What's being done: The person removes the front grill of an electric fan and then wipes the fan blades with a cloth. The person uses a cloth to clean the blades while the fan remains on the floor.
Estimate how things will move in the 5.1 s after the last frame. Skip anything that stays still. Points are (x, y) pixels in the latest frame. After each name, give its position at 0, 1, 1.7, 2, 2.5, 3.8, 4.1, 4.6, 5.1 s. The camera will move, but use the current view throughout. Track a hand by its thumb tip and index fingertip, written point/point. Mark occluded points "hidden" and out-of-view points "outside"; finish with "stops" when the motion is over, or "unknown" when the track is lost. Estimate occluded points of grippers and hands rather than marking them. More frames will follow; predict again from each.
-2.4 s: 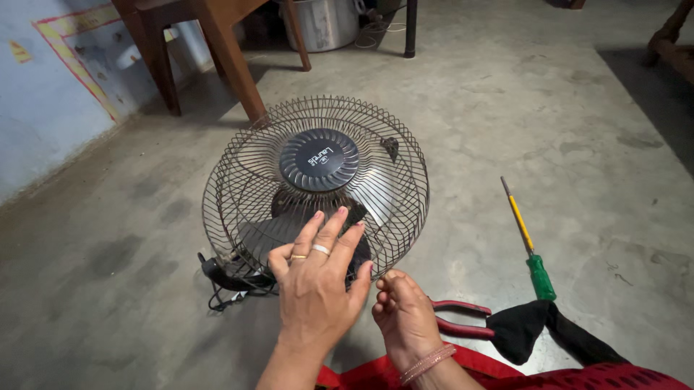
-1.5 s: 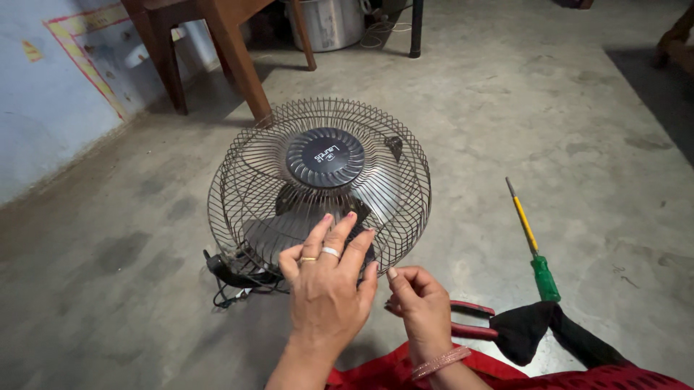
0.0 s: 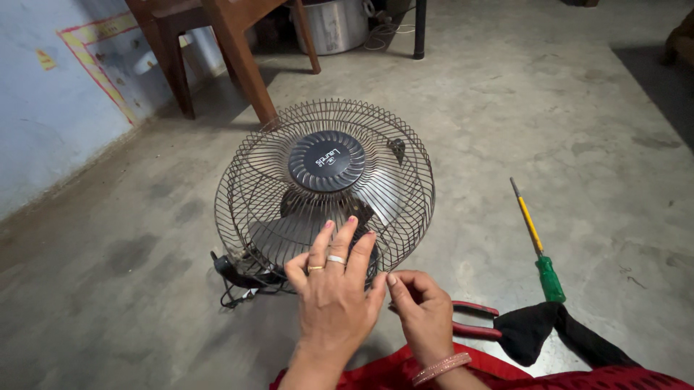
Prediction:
small thin wire tie: (388, 275) (388, 275) (387, 276) (386, 277) (389, 277) (423, 277) (448, 270) (576, 268) (656, 291)
left hand: (382, 276)/(368, 235) (376, 276)/(370, 238) (373, 273)/(367, 236) (377, 275)/(369, 237) (376, 274)/(369, 237) (375, 268)/(372, 239) (407, 272)/(407, 242) (544, 307)/(554, 269) (593, 302)/(602, 271)
right hand: (394, 280)/(390, 280) (394, 274)/(391, 278) (393, 274)/(389, 281) (394, 276)/(390, 280) (398, 278)/(397, 283) (426, 278)/(422, 286) (454, 272)/(448, 284) (582, 272)/(572, 279) (657, 289)/(651, 295)

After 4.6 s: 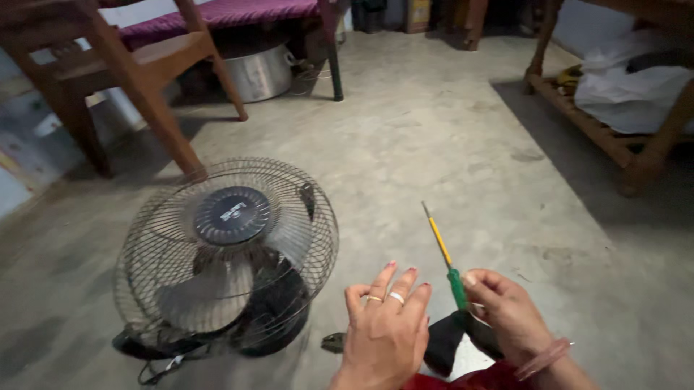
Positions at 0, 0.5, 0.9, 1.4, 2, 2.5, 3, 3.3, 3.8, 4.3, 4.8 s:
small thin wire tie: (464, 277) (543, 282) (537, 281) (532, 284) (534, 282) (538, 283) hidden hidden hidden hidden hidden
left hand: (424, 320)/(425, 286) (469, 307)/(471, 279) (485, 303)/(486, 279) (482, 307)/(482, 284) (478, 303)/(477, 280) (476, 301)/(477, 279) (477, 298)/(476, 277) (466, 299)/(466, 272) (448, 305)/(444, 273) (358, 325)/(353, 284) (176, 313)/(173, 279)
right hand: (468, 280)/(463, 288) (544, 280)/(542, 286) (542, 281)/(542, 285) (536, 283)/(538, 285) (542, 283)/(539, 283) (547, 290)/(538, 285) (550, 295)/(540, 288) (547, 287)/(547, 274) (508, 260)/(506, 246) (437, 253)/(435, 236) (366, 248)/(364, 236)

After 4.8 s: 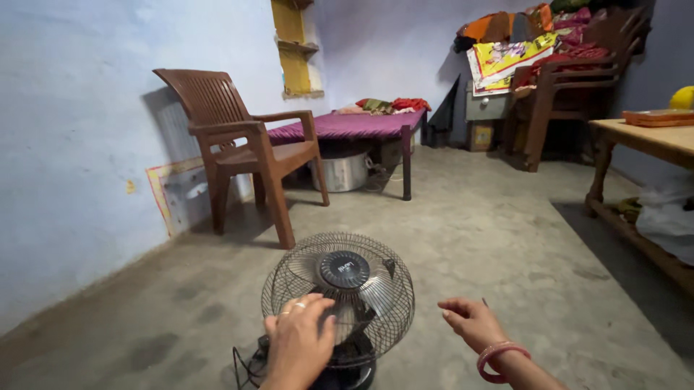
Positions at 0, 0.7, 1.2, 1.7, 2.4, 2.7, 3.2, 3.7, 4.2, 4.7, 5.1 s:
round wire front fan grill: (342, 285) (344, 295) (344, 295) (342, 296) (346, 283) (347, 264) (354, 246) (366, 238) (372, 218) (384, 200) (374, 227)
left hand: (331, 320)/(329, 299) (272, 292)/(262, 282) (282, 287)/(262, 291) (280, 289)/(270, 293) (285, 271)/(274, 275) (283, 257)/(271, 256) (281, 236)/(271, 234) (292, 228)/(279, 223) (297, 221)/(284, 208) (281, 207)/(288, 206) (293, 214)/(286, 212)
right hand: (444, 312)/(440, 304) (415, 300)/(425, 300) (402, 294)/(412, 302) (395, 295)/(401, 305) (399, 283)/(406, 294) (403, 267)/(410, 278) (418, 239)/(421, 248) (434, 230)/(433, 238) (452, 205)/(447, 216) (488, 188)/(464, 200) (456, 216)/(455, 208)

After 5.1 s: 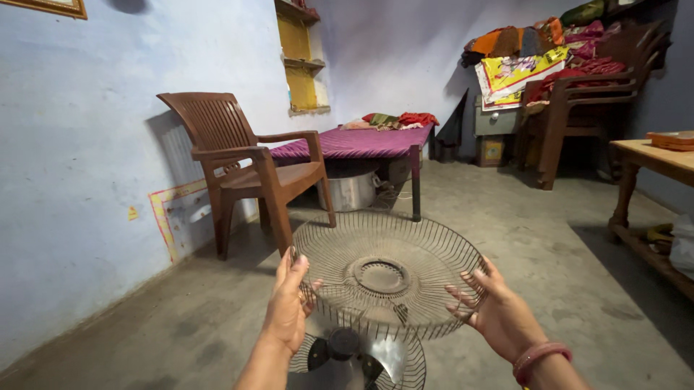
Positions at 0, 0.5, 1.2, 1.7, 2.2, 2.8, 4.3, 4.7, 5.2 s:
round wire front fan grill: (385, 275) (390, 275) (412, 293) (430, 296) (451, 292) (487, 279) (501, 346) (489, 364) (490, 368)
left hand: (299, 258)/(293, 252) (309, 293)/(297, 253) (337, 306)/(325, 264) (353, 309)/(344, 267) (381, 282)/(372, 250) (443, 320)/(417, 300) (394, 312)/(393, 299) (387, 319)/(390, 305) (372, 319)/(376, 308)
right hand: (476, 268)/(475, 254) (476, 305)/(484, 279) (493, 329)/(499, 309) (508, 341)/(513, 318) (529, 347)/(536, 322) (544, 353)/(554, 337) (531, 389)/outside outside outside

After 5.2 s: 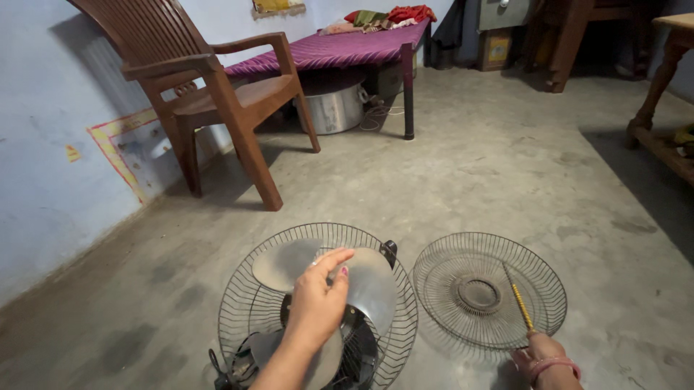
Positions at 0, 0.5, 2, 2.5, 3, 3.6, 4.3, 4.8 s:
black cloth: hidden hidden hidden hidden outside outside (438, 318) (378, 344)
left hand: (343, 270)/(349, 254) (283, 289)/(292, 271) (216, 330)/(218, 317) (221, 334)/(219, 320) (226, 338)/(209, 314) (283, 328)/(283, 300) (296, 311)/(299, 289) (363, 310)/(370, 298)
right hand: (531, 331)/(529, 336) (514, 315)/(516, 311) (424, 310)/(422, 312) (423, 318)/(422, 312) outside outside (462, 293)/(464, 286) (391, 297)/(382, 276)

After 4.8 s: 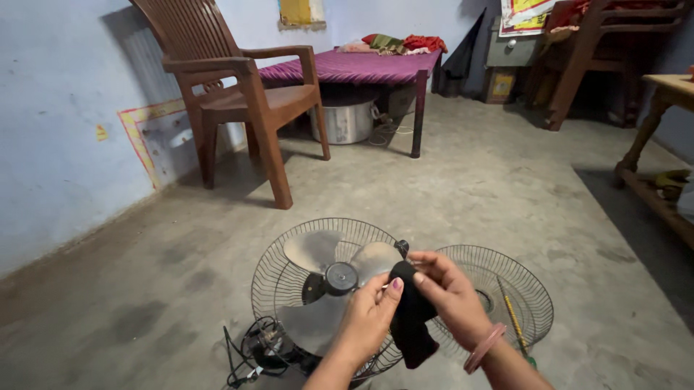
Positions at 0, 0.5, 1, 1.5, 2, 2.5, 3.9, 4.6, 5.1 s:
black cloth: (411, 311) (388, 323) (334, 294) (347, 300) (360, 295) (362, 302) (366, 276) (371, 313) (358, 343)
left hand: (398, 283)/(399, 278) (359, 297)/(358, 285) (275, 313)/(268, 287) (276, 314)/(275, 303) (273, 316)/(259, 295) (356, 339)/(340, 333) (354, 331)/(349, 337) (349, 340)/(353, 340) (347, 339)/(351, 337)
right hand: (419, 277)/(411, 260) (384, 298)/(381, 279) (343, 300)/(334, 285) (359, 302)/(349, 298) (369, 298)/(359, 284) (367, 304)/(364, 290) (368, 282)/(373, 270) (373, 320)/(364, 309) (366, 352)/(360, 343)

